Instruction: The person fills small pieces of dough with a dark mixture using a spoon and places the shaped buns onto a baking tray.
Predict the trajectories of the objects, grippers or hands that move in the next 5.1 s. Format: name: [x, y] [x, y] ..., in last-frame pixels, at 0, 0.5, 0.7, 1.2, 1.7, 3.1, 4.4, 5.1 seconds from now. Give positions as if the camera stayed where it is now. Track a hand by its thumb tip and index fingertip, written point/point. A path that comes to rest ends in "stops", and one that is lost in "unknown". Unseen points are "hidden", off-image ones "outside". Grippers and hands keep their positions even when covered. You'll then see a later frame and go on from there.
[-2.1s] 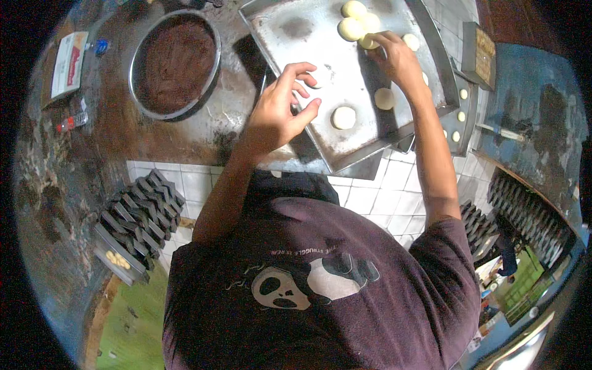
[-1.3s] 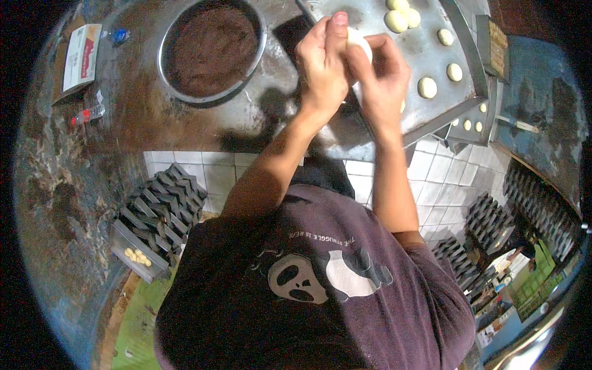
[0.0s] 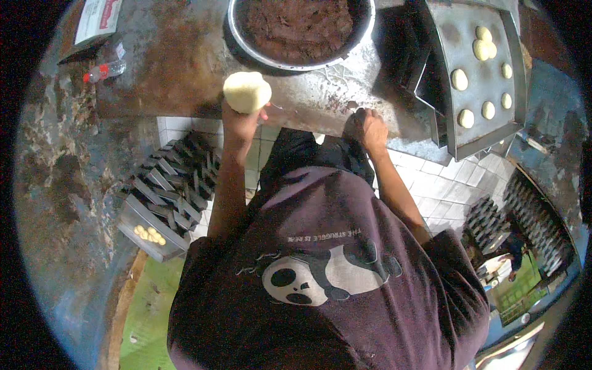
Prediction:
pale dough ball: [247, 92] [238, 93] [237, 94] [228, 102] [268, 64] [353, 93] [515, 131] [514, 111]
metal spoon: [354, 107] [346, 85] [324, 28] [316, 25] [280, 58] hidden hidden hidden
left hand: [264, 99]/[258, 81] [255, 94]/[251, 83] [257, 96]/[248, 84] [249, 104]/[233, 90] [290, 74]/[273, 50] [357, 100]/[367, 83] [531, 158]/[538, 140] [511, 117]/[519, 95]
right hand: [368, 121]/[368, 114] [347, 97]/[350, 82] [330, 30]/[322, 14] [334, 27]/[323, 21] [321, 79]/[290, 59] [354, 133]/[372, 66] [510, 128]/[512, 110] [516, 126]/[524, 107]

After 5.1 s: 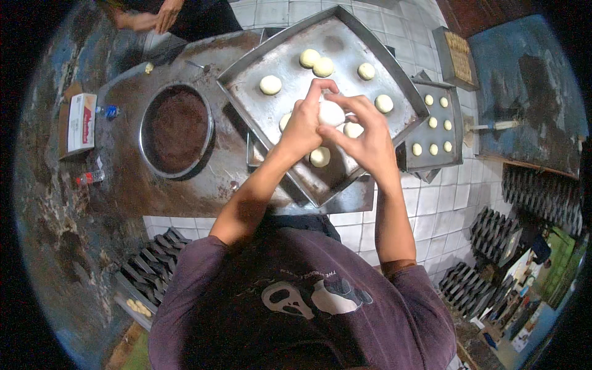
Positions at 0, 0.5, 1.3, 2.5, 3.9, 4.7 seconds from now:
pale dough ball: [323, 67] [323, 67] [323, 67] hidden [322, 63] [212, 147]
left hand: [343, 122]/[332, 90] [278, 166]/[260, 134] [339, 304]/[346, 294] outside [219, 195]/[216, 189] [173, 117]/[206, 122]
right hand: [327, 130]/[334, 99] [313, 112]/[326, 85] [260, 91]/[246, 56] [260, 237]/[262, 205] [330, 66]/[328, 64] [212, 120]/[217, 130]

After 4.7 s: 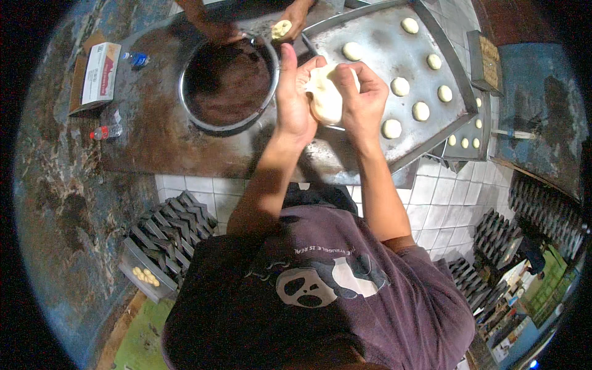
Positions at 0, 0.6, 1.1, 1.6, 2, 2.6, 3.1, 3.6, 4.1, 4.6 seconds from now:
pale dough ball: [327, 93] [262, 121] [189, 151] [182, 156] [195, 136] [211, 119] [240, 127] [242, 118] [274, 100] [361, 101]
metal spoon: [300, 156] [300, 156] [258, 126] [240, 107] [206, 122] [281, 152] [289, 164] stops
left hand: [288, 50]/[323, 66] [259, 132]/[255, 115] [194, 156]/[180, 146] [159, 167]/[165, 158] [197, 140]/[190, 134] [213, 125]/[208, 119] [218, 157]/[226, 134] [200, 133]/[214, 120] [242, 110]/[252, 99] [413, 132]/[411, 112]
right hand: [336, 66]/[332, 78] [277, 96]/[286, 114] [272, 138]/[266, 126] [249, 108]/[246, 103] [217, 119]/[213, 121] [289, 159]/[291, 153] [214, 140]/[217, 127] [202, 148]/[202, 124] [247, 131]/[246, 104] [379, 111]/[386, 92]

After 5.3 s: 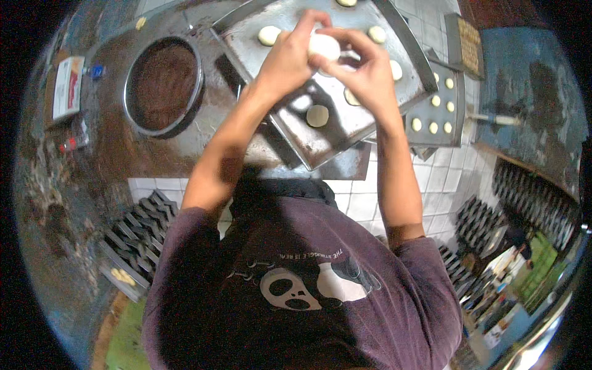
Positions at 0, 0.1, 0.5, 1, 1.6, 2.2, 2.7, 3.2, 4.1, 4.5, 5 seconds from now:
pale dough ball: [324, 48] [326, 13] [312, 19] [429, 78] stops
pale dough ball: hidden hidden hidden hidden [316, 82] [335, 94] [153, 129] [131, 153] [127, 162] [121, 163] [126, 147]
metal spoon: [227, 161] [227, 161] [227, 161] [227, 161] [227, 161] [227, 161] [227, 161] [227, 161] [173, 109] [180, 114] [122, 139]
left hand: [330, 56]/[322, 20] [311, 41]/outside [193, 144]/[162, 131] [178, 162]/[158, 156] [246, 129]/[248, 122] [231, 132]/[237, 120] [137, 108]/[168, 120] [139, 130]/[144, 118] [137, 162]/[135, 154] [135, 159]/[132, 156] [139, 145]/[132, 137]
right hand: [314, 60]/[321, 36] [315, 19]/[321, 5] [291, 26]/[305, 2] outside [332, 120]/[329, 101] [339, 90]/[335, 91] [156, 127]/[168, 118] [109, 139]/[119, 135] [187, 111]/[183, 103] [185, 109]/[191, 106] [139, 136]/[133, 134]

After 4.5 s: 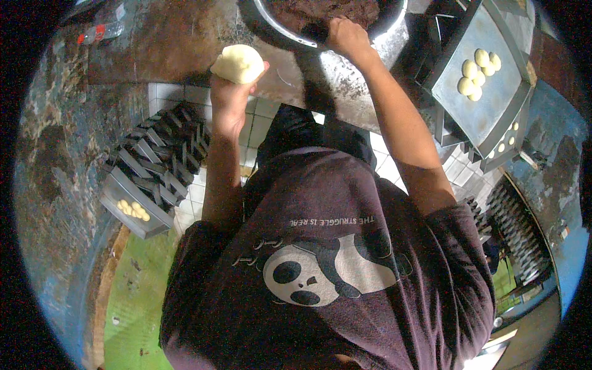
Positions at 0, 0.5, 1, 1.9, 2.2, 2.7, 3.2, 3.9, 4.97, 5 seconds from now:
pale dough ball: [238, 64] [267, 42] [282, 39] [345, 67] [360, 78] [396, 86] [498, 134] [529, 173] [486, 122] [484, 123]
metal spoon: [321, 31] [300, 31] [355, 90] hidden hidden [363, 104] stops
left hand: [265, 66]/[253, 58] [291, 50]/[274, 32] [307, 50]/[298, 34] [346, 67]/[352, 57] [338, 56]/[356, 41] [367, 56]/[370, 49] [508, 133]/[512, 114] [519, 169]/[535, 155] [462, 121]/[465, 112] [462, 121]/[464, 112]
right hand: [330, 28]/[332, 27] [333, 44]/[317, 33] [365, 97]/[366, 87] [364, 105]/[392, 38] [369, 91]/[373, 56] [387, 110]/[414, 57] [476, 130]/[483, 102] [503, 184]/[505, 166] [481, 122]/[484, 114] [479, 123]/[483, 115]

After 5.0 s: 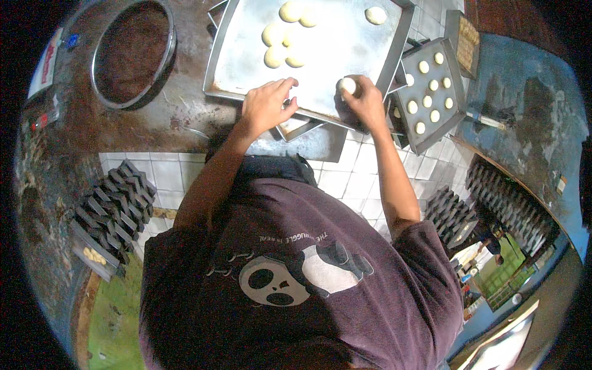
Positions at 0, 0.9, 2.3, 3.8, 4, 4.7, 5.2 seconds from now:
pale dough ball: [308, 17] hidden [172, 78] [81, 144] [83, 146] [91, 129] [93, 114]
metal spoon: [197, 131] [197, 131] hidden [141, 80] [146, 84] [105, 104] [86, 124]
left hand: [295, 98]/[294, 86] [294, 98]/[294, 88] [140, 47]/[171, 58] [96, 138]/[95, 136] [97, 140]/[96, 135] [104, 127]/[98, 120] [101, 115]/[98, 106]
right hand: [345, 90]/[351, 78] [375, 60]/[367, 47] [159, 92]/[174, 75] [156, 76]/[162, 71] [161, 77]/[170, 73] [126, 94]/[126, 93] [134, 132]/[107, 118]

